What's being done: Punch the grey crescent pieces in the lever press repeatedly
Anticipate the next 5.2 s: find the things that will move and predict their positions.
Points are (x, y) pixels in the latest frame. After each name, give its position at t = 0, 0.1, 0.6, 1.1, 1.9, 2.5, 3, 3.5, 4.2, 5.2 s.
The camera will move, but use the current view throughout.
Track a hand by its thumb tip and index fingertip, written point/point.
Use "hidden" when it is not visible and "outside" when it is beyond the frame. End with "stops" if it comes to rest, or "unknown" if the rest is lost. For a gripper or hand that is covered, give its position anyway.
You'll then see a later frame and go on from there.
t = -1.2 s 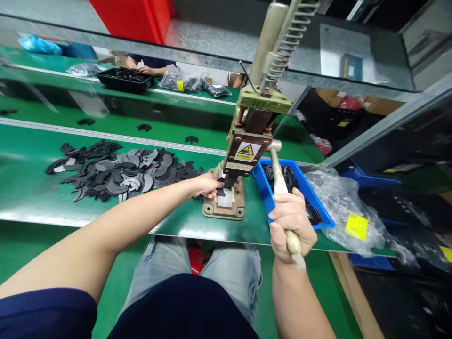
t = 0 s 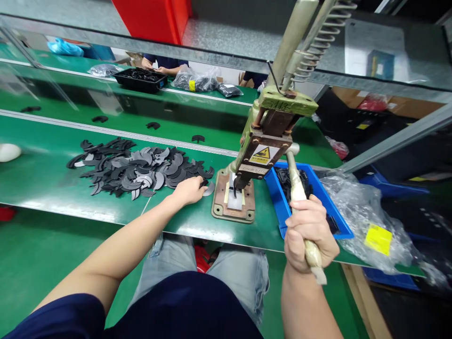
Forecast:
tape-wrapped press lever: (300, 202) (300, 203) (298, 201) (299, 202) (298, 200) (305, 199) (405, 154) stops
dark grey crescent piece: (235, 191) (235, 191) (235, 191) (235, 191) (235, 191) (235, 191) (223, 197) (231, 216) (223, 222) (238, 214)
grey crescent piece: (210, 189) (210, 189) (213, 188) (224, 187) (226, 187) (227, 189) (214, 196) (222, 210) (230, 210) (236, 207)
left hand: (206, 187)/(202, 185) (205, 182)/(200, 186) (218, 187)/(219, 183) (229, 185)/(223, 187) (234, 188)/(225, 187) (231, 188)/(225, 189) (221, 190)/(211, 197) (229, 209)/(218, 213) (229, 209)/(215, 214) (217, 213)/(224, 206)
right hand: (289, 229)/(291, 237) (288, 228)/(291, 237) (289, 228)/(292, 237) (290, 227)/(292, 236) (290, 228)/(292, 237) (305, 221)/(306, 233) (259, 196)/(268, 187) (227, 216)/(227, 215) (229, 222)/(228, 220) (251, 206)/(249, 204)

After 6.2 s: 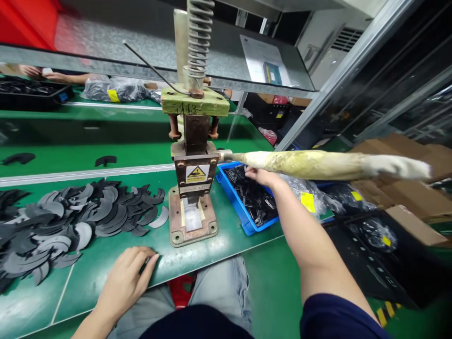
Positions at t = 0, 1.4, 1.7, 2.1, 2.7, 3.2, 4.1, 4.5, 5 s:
tape-wrapped press lever: (318, 165) (318, 165) (318, 165) (318, 165) (318, 165) (318, 165) (250, 194) stops
small black plastic clip: hidden (252, 192) (193, 246) (186, 263) (182, 263) (186, 204) stops
left hand: (154, 260)/(155, 258) (153, 257)/(152, 257) (180, 263)/(182, 246) (180, 272)/(186, 261) (184, 272)/(184, 258) (181, 207)/(184, 207) (144, 205)/(147, 202) (159, 223)/(153, 216) (158, 219)/(153, 218)

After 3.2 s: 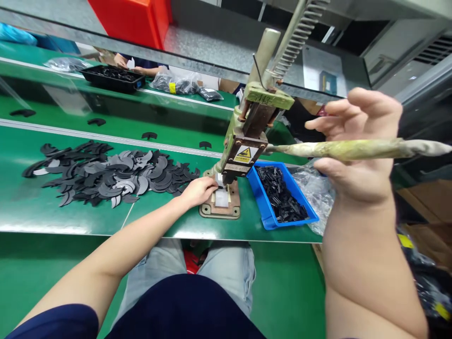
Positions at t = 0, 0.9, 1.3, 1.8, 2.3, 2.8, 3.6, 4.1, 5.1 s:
tape-wrapped press lever: (350, 150) (277, 193) stops
grey crescent piece: (195, 191) (195, 191) (195, 190) (199, 189) (210, 186) (217, 186) (221, 187) stops
grey crescent piece: hidden hidden hidden hidden hidden hidden hidden (182, 199) (210, 185)
left hand: (216, 187)/(218, 188) (188, 177)/(190, 176) (195, 196)/(191, 189) (195, 192)/(192, 190) (212, 191)/(210, 187) (223, 184)/(213, 185) (216, 182)/(214, 183) (183, 211)/(186, 201) (216, 183)/(210, 187)
right hand: (318, 165)/(351, 103) (266, 223)/(267, 220) (267, 217)/(269, 220) (275, 214)/(272, 220) stops

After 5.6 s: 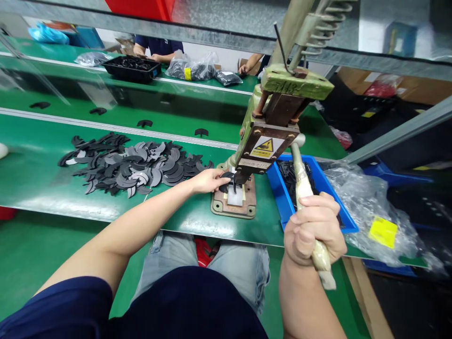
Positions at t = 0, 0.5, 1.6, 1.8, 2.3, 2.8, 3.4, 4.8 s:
tape-wrapped press lever: (306, 196) (306, 197) (304, 197) (315, 196) (441, 140) (430, 142) stops
grey crescent piece: (235, 185) (235, 185) (235, 185) (232, 184) (228, 185) (223, 210) (223, 215) (232, 211)
grey crescent piece: (226, 182) (226, 182) (224, 183) (224, 184) (222, 183) (216, 204) (228, 201) (225, 202)
left hand: (232, 181)/(226, 183) (233, 182)/(224, 185) (233, 180)/(225, 184) (233, 180)/(225, 185) (232, 179)/(222, 184) (222, 203)/(212, 205) (232, 204)/(214, 211) (228, 202)/(222, 211)
right hand: (307, 229)/(299, 235) (307, 228)/(299, 235) (303, 228)/(298, 234) (324, 225)/(314, 234) (399, 150)/(436, 122) (230, 211)/(230, 207) (231, 214)/(230, 214) (243, 217)/(236, 209)

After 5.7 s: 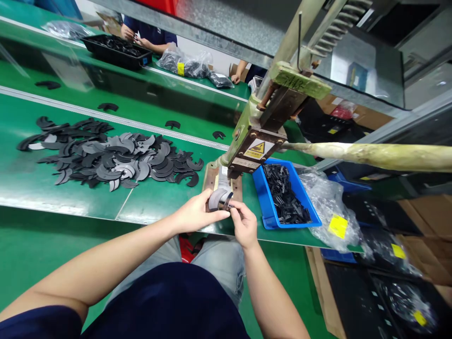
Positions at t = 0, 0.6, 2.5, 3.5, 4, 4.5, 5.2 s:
grey crescent piece: (224, 200) (220, 213) hidden hidden hidden hidden hidden
small black plastic clip: hidden hidden (284, 179) (279, 201) (227, 219) (223, 218) (223, 182)
left hand: (227, 215)/(223, 200) (223, 208)/(222, 210) (189, 200)/(189, 203) (214, 212)/(214, 206) (226, 226)/(232, 219) (223, 223)/(226, 216) (217, 181)/(220, 181)
right hand: (232, 209)/(227, 203) (233, 211)/(228, 205) (279, 178)/(284, 177) (287, 199)/(280, 200) (237, 216)/(231, 218) (234, 214)/(230, 217) (344, 182)/(404, 127)

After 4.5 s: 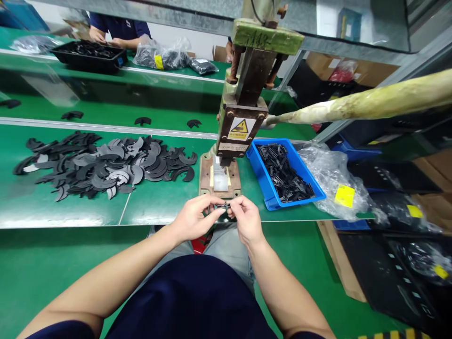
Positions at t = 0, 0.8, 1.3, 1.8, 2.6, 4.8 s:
tape-wrapped press lever: (357, 104) (357, 104) (346, 151) (280, 169) (282, 170) hidden
small black plastic clip: (222, 206) (218, 171) (221, 171) (221, 170) (221, 170) hidden
dark grey crescent piece: hidden hidden hidden hidden (201, 160) (220, 171)
left hand: (222, 211)/(224, 204) (211, 171)/(216, 170) (212, 173)/(218, 174) (197, 160)/(201, 158) (193, 162)/(198, 156) (194, 163)/(194, 165)
right hand: (231, 200)/(229, 204) (330, 143)/(397, 61) (336, 138)/(323, 165) (272, 198)/(269, 202) (274, 199)/(274, 209) unknown

